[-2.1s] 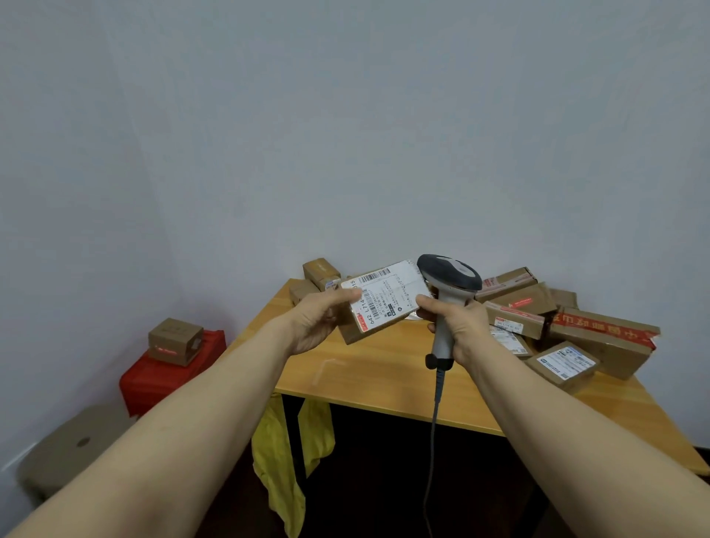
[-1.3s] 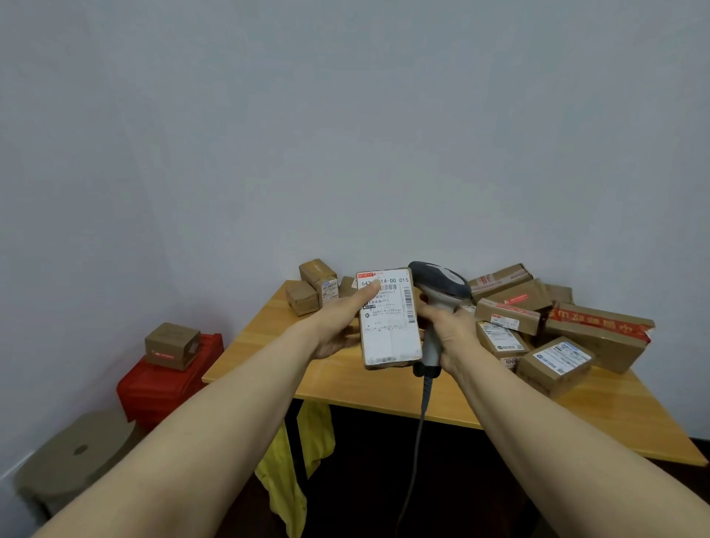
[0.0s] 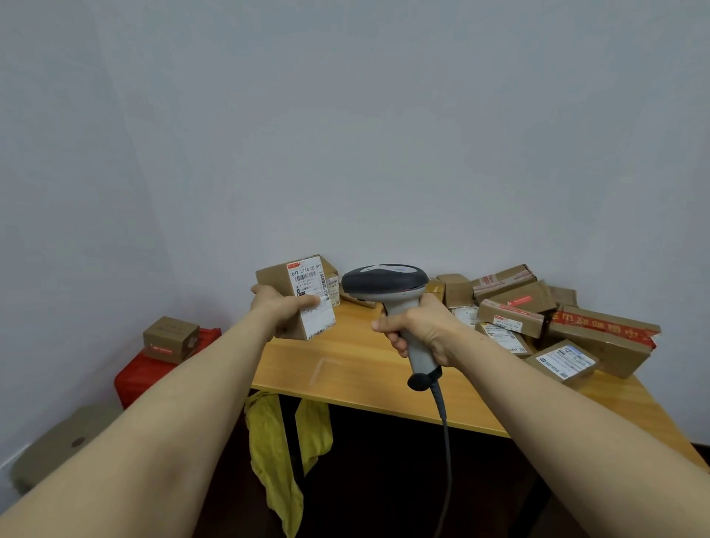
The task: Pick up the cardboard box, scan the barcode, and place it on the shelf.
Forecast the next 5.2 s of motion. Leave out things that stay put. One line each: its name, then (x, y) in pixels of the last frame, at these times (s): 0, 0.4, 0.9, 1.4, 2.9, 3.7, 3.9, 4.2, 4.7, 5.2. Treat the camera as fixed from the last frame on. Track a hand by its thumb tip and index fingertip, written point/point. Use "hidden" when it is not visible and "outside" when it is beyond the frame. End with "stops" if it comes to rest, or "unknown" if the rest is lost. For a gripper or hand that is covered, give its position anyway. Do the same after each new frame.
gray and black barcode scanner: (399, 304) (386, 308) (159, 416) hidden hidden hidden hidden hidden hidden hidden
small cardboard box with red-cornered white label: (300, 296) (299, 309) (83, 437) hidden hidden hidden hidden hidden hidden hidden
left hand: (317, 302)/(282, 296) (302, 306)/(293, 310) (38, 473)/(56, 473) unknown
right hand: (368, 328)/(383, 325) (348, 329)/(365, 314) (94, 450)/(123, 428) unknown

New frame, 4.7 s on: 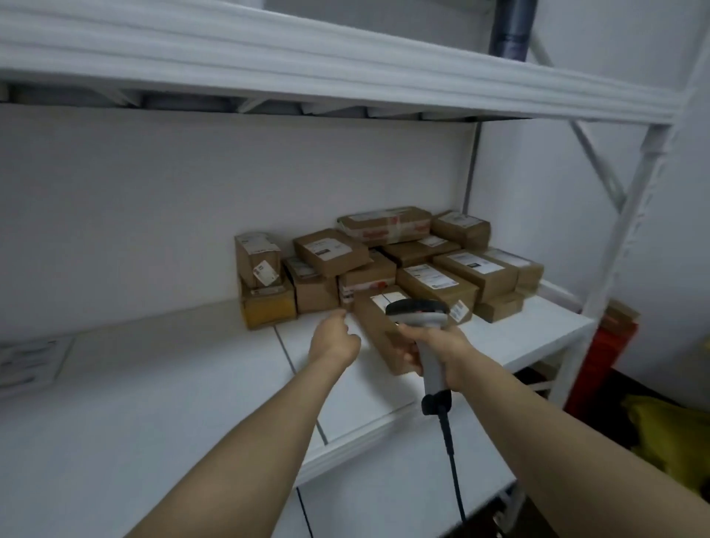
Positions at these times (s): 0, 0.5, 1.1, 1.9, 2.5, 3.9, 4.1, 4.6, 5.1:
gray and black barcode scanner: (424, 332) outside outside outside outside outside outside outside outside
left hand: (351, 336)/(342, 310) (592, 371)/(585, 343) outside outside outside outside outside outside outside
right hand: (395, 329)/(404, 335) (680, 396)/(687, 409) outside outside outside outside outside outside outside

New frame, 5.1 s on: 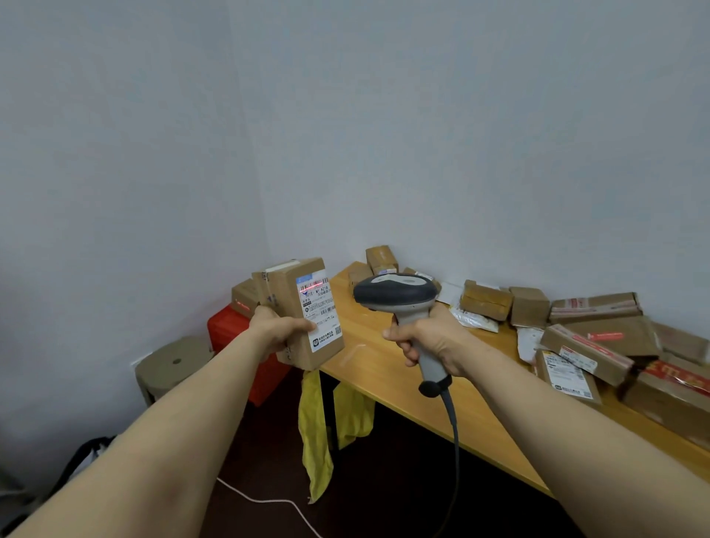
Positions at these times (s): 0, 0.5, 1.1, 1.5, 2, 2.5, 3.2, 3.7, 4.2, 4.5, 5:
gray and black barcode scanner: (408, 314) (399, 308) (381, 305) (373, 306) (334, 311) outside outside outside outside outside outside
medium cardboard box with blue-cornered label and black print: (301, 314) (288, 314) (273, 315) (269, 317) (242, 327) outside hidden hidden hidden outside outside
left hand: (315, 329)/(294, 315) (298, 330)/(284, 317) (282, 333)/(269, 320) (278, 335)/(267, 320) (231, 335)/(236, 341) outside unknown
right hand: (380, 336)/(396, 335) (372, 332)/(388, 330) (355, 328)/(368, 327) (347, 327)/(362, 327) (298, 335)/(314, 323) outside unknown

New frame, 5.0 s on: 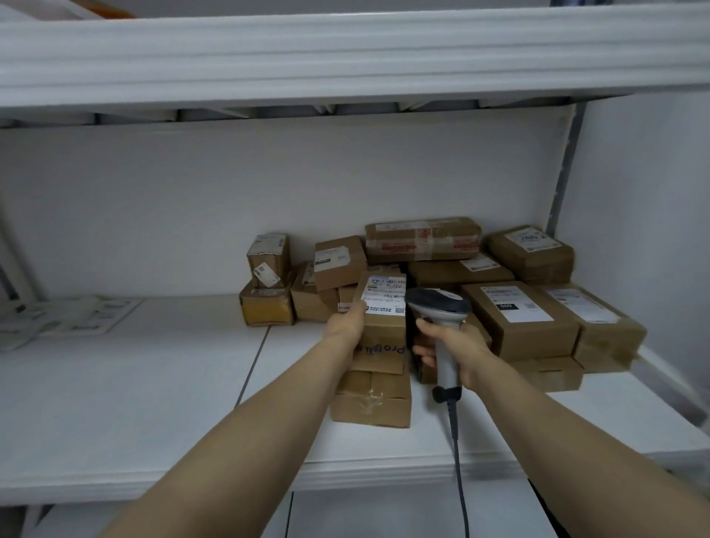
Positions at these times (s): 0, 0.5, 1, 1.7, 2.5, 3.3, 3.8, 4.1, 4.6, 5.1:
gray and black barcode scanner: (442, 324) (441, 332) (447, 326) (439, 304) (514, 350) (573, 400) (587, 393) outside hidden hidden
medium cardboard box with blue-cornered label and black print: (380, 321) (384, 319) (391, 318) (386, 291) (399, 307) (396, 308) (394, 317) (394, 317) hidden hidden
left hand: (366, 297)/(356, 318) (358, 310)/(362, 366) (382, 302)/(370, 319) (378, 297)/(359, 299) (448, 288)/(418, 273) (448, 336)/(392, 290) (510, 331)/(465, 266) outside unknown
right hand: (413, 324)/(420, 322) (411, 325)/(417, 336) (419, 319)/(430, 318) (407, 301)/(422, 297) (477, 343)/(486, 352) (532, 389)/(536, 397) (541, 382)/(551, 395) outside unknown

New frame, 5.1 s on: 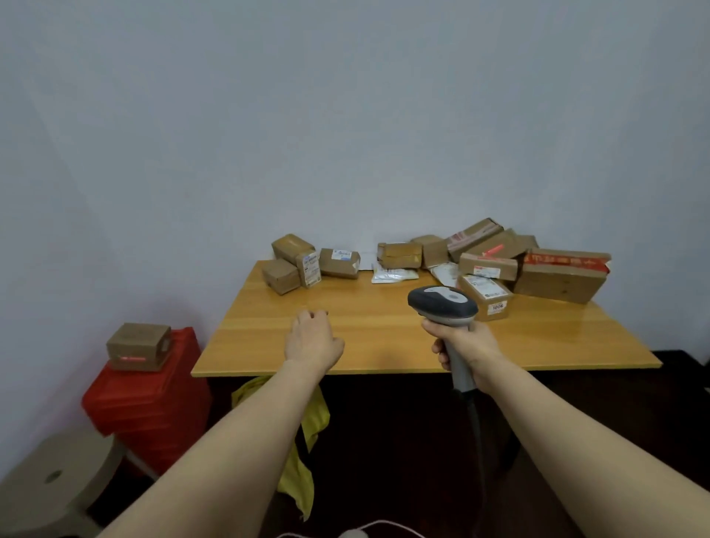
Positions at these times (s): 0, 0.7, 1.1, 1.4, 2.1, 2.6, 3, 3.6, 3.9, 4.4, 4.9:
gray and black barcode scanner: (448, 321) (364, 255) (363, 259) (367, 252) (364, 239) (352, 235) (342, 235) (330, 235) (329, 234) (328, 233) (319, 243)
small cardboard box with full-face blue-cornered label: (307, 267) (309, 260) (311, 267) (325, 270) (318, 261) (282, 266) (272, 266) (260, 270) (259, 270) (243, 278) (238, 290)
left hand: (336, 337)/(321, 309) (305, 258)/(301, 247) (310, 260)/(300, 254) (312, 251)/(308, 254) (325, 258)/(318, 255) (289, 265)/(280, 260) (276, 267)/(268, 261) (263, 270)/(256, 265) (262, 271)/(255, 266) (249, 280)/(241, 275) (246, 290)/(235, 290)
right hand: (418, 323)/(429, 333) (349, 259)/(356, 265) (350, 264)/(356, 270) (353, 259)/(359, 262) (347, 246)/(353, 248) (337, 254)/(346, 251) (326, 254)/(337, 252) (315, 255)/(327, 253) (313, 253)/(326, 252) (312, 253)/(325, 250) (302, 264)/(309, 263)

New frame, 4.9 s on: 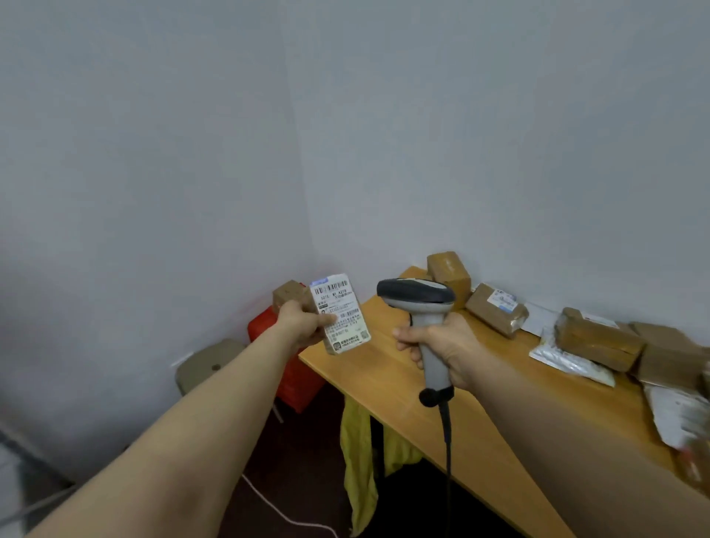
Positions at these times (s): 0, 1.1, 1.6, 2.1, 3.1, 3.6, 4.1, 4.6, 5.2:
gray and black barcode scanner: (425, 315) outside hidden hidden hidden hidden hidden hidden hidden
right hand: (388, 334)/(400, 335) outside unknown

